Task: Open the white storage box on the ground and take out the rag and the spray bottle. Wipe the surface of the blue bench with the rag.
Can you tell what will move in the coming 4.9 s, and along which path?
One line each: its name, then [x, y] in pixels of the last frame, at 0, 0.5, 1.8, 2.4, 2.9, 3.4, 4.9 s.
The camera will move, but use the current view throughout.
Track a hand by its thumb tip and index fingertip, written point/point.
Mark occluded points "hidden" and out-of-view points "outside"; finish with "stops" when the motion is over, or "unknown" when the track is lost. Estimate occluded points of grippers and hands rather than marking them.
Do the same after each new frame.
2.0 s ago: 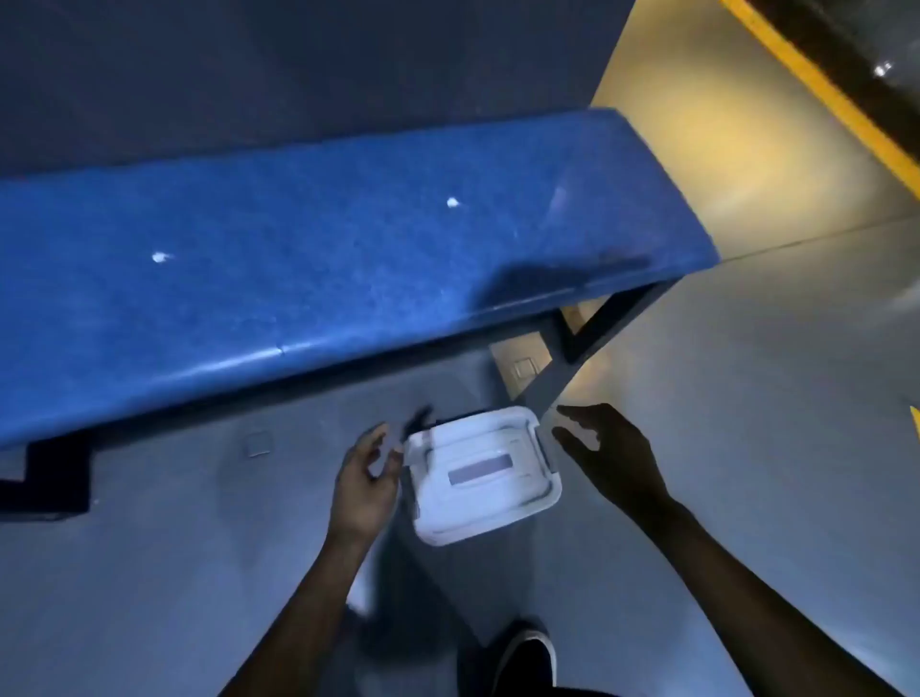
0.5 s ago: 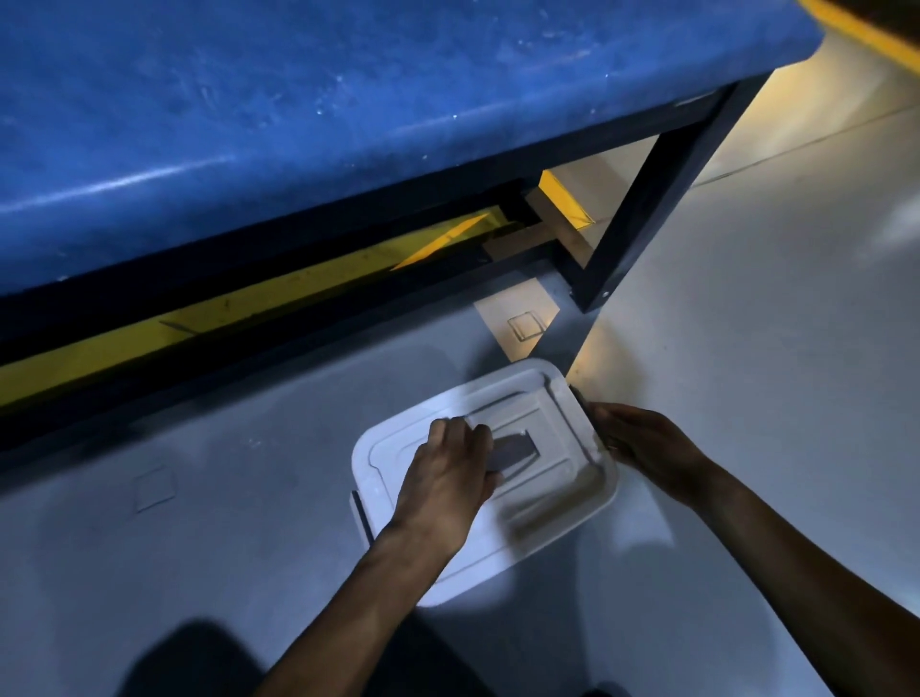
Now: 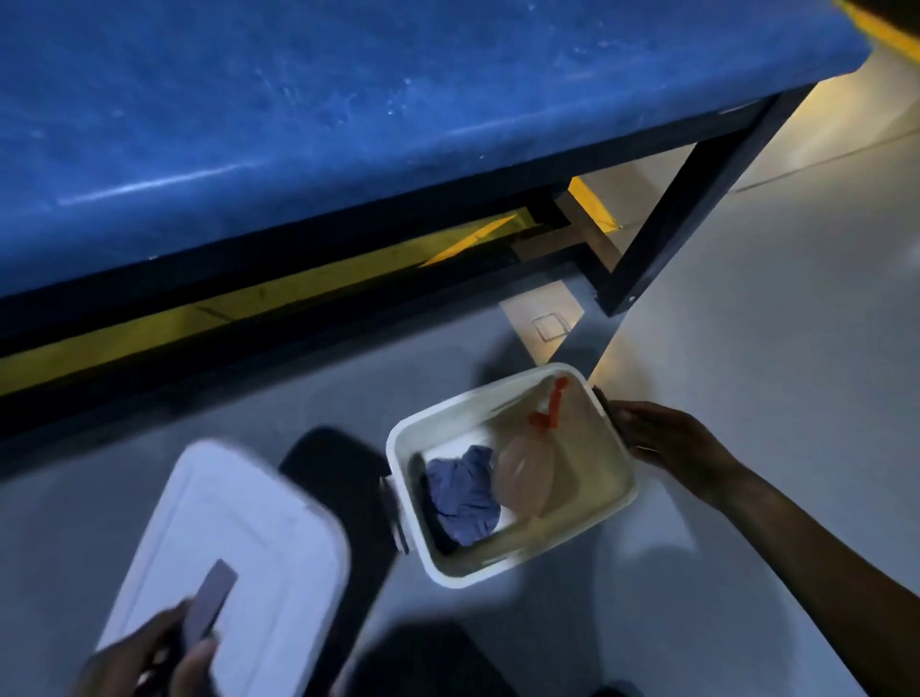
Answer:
white box lid with grey handle: [380, 526] [227, 592] [177, 631] stops
blue rag: [461, 496] [461, 496] [210, 539] outside outside hidden outside
pink translucent spray bottle: [526, 463] [526, 463] [470, 424] [314, 466] [189, 518] outside hidden

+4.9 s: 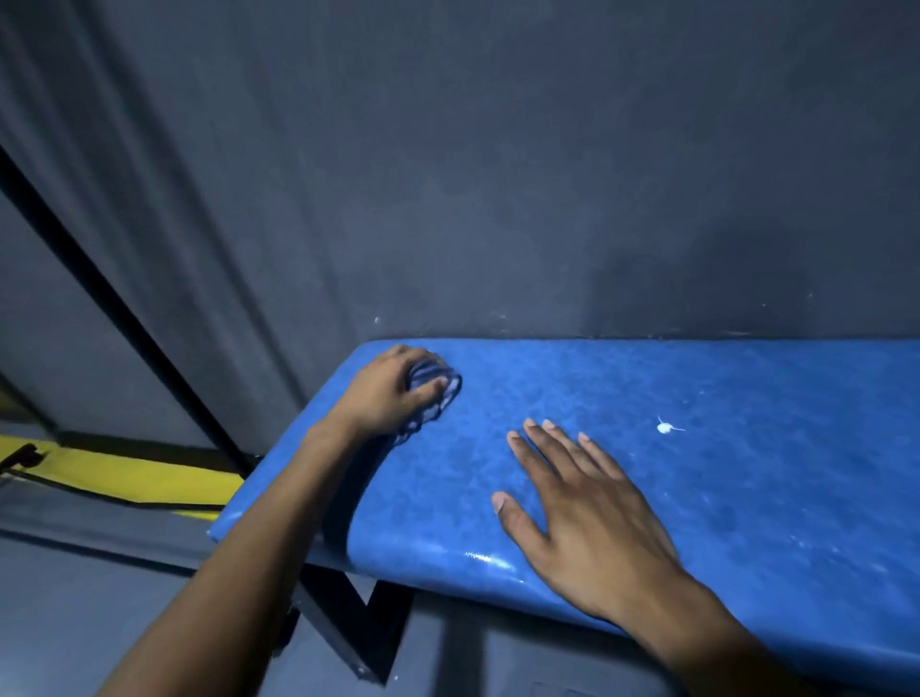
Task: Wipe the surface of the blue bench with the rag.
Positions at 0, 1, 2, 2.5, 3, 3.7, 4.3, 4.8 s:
blue rag: [428, 388] [442, 374] [423, 337] [438, 351] [427, 362] [453, 429] [410, 459] [427, 443]
left hand: [448, 381]/[443, 379] [455, 366]/[443, 358] [429, 334]/[409, 336] [453, 347]/[430, 348] [440, 361]/[425, 363] [469, 433]/[468, 415] [422, 467]/[423, 444] [442, 455]/[434, 435]

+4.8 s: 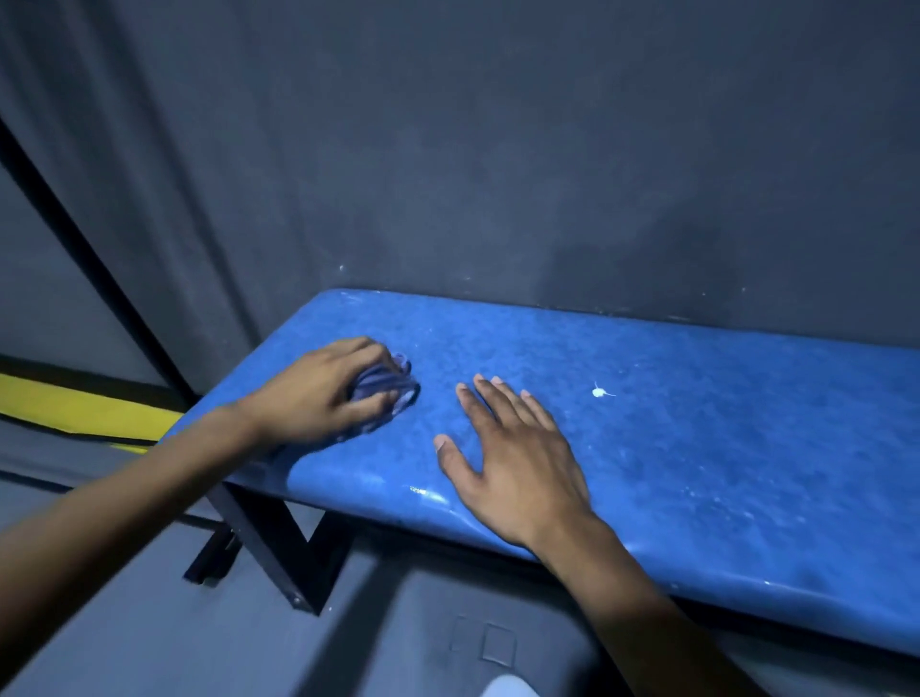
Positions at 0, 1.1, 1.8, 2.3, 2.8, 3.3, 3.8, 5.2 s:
blue rag: [379, 387] [621, 367] [590, 418] [560, 378] [546, 344] [568, 350] [574, 345] outside
left hand: [393, 398]/[388, 381] [656, 362]/[635, 350] [606, 433]/[611, 417] [577, 376]/[564, 364] [558, 345]/[538, 325] [582, 352]/[580, 342] [595, 345]/[581, 334] outside
right hand: [445, 437]/[463, 382] [693, 497]/[689, 422] [686, 496]/[690, 428] [687, 495]/[691, 429] [686, 496]/[691, 428] [681, 496]/[689, 435] [682, 497]/[690, 433] outside

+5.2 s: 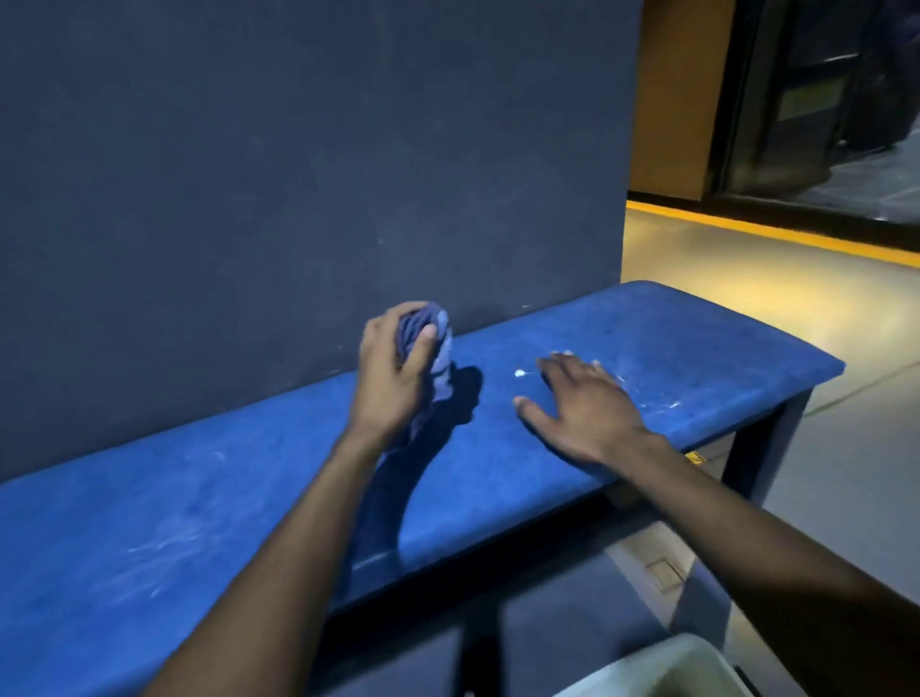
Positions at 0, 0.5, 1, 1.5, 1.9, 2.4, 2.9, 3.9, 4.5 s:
blue rag: [424, 355] [516, 369] [509, 388] [506, 378] [483, 402] [513, 357] [495, 368] [460, 422] [492, 408]
left hand: [432, 329]/[433, 319] [538, 363]/[534, 363] [520, 392]/[531, 385] [516, 379]/[525, 371] [493, 410]/[510, 403] [524, 347]/[526, 339] [505, 360]/[512, 352] [471, 430]/[496, 419] [516, 406]/[524, 397]
right hand: [520, 399]/[543, 362] [535, 402]/[557, 354] [535, 403]/[555, 354] [536, 401]/[556, 352] [538, 400]/[555, 353] stops

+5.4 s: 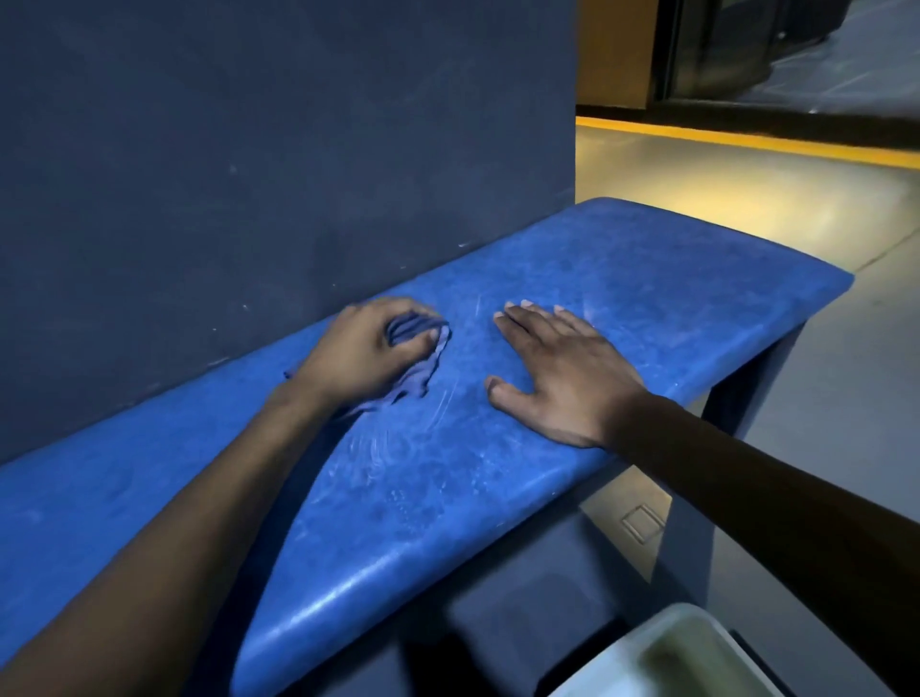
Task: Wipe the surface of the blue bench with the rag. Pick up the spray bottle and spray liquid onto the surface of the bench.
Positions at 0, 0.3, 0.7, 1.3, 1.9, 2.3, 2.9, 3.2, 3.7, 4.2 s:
blue rag: [408, 352] [415, 425] [466, 302] [401, 356] [418, 344] [410, 331] [423, 339] [376, 527] outside outside
left hand: [436, 332]/[438, 326] [459, 421]/[471, 400] [490, 284]/[486, 283] [438, 326]/[435, 319] [443, 317]/[443, 310] [431, 306]/[428, 296] [449, 313]/[440, 305] [441, 436]/[440, 414] outside outside
right hand: [490, 378]/[502, 310] [490, 379]/[502, 310] [490, 377]/[504, 310] [490, 378]/[502, 311] [491, 380]/[501, 312] [488, 379]/[500, 313] [490, 380]/[501, 314] [484, 386]/[501, 323] [440, 449]/[468, 381] [418, 470]/[424, 387]

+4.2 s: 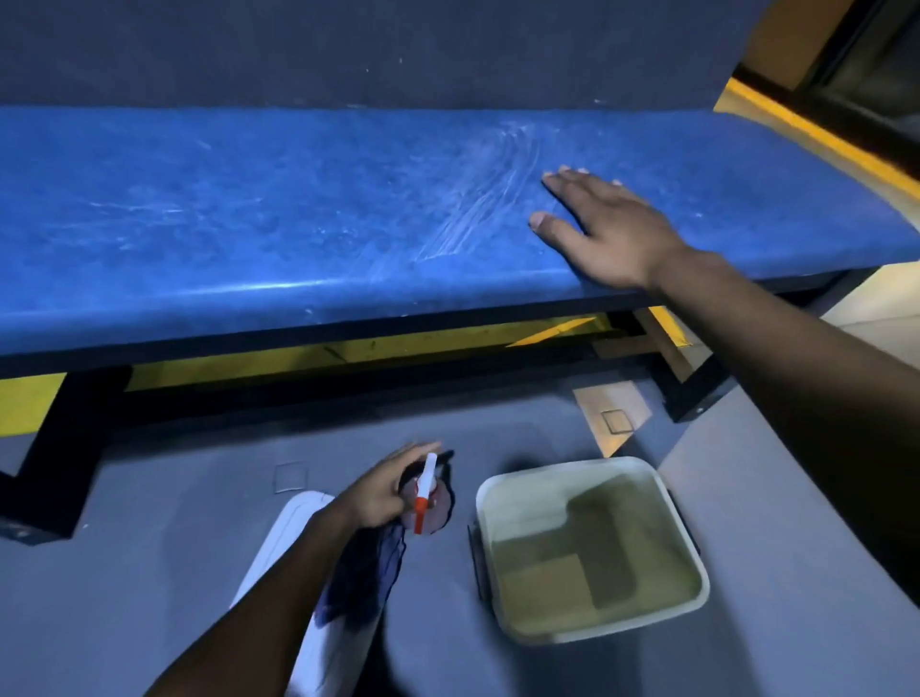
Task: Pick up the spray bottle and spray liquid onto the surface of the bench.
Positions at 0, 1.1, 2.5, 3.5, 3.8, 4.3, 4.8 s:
pink translucent spray bottle: [425, 500] [409, 480] [416, 275] [385, 344] [189, 385] [105, 374] [88, 407]
left hand: [429, 505]/[443, 450] [424, 465]/[407, 467] [520, 93]/[484, 183] [469, 123]/[448, 227] [179, 93]/[220, 234] [56, 113]/[107, 244] [42, 145]/[86, 266]
right hand: [538, 216]/[550, 174] [541, 215]/[550, 175] [545, 214]/[556, 172] [546, 217]/[557, 177] [547, 216]/[557, 181] [208, 245]/[234, 184] [209, 246]/[234, 182]

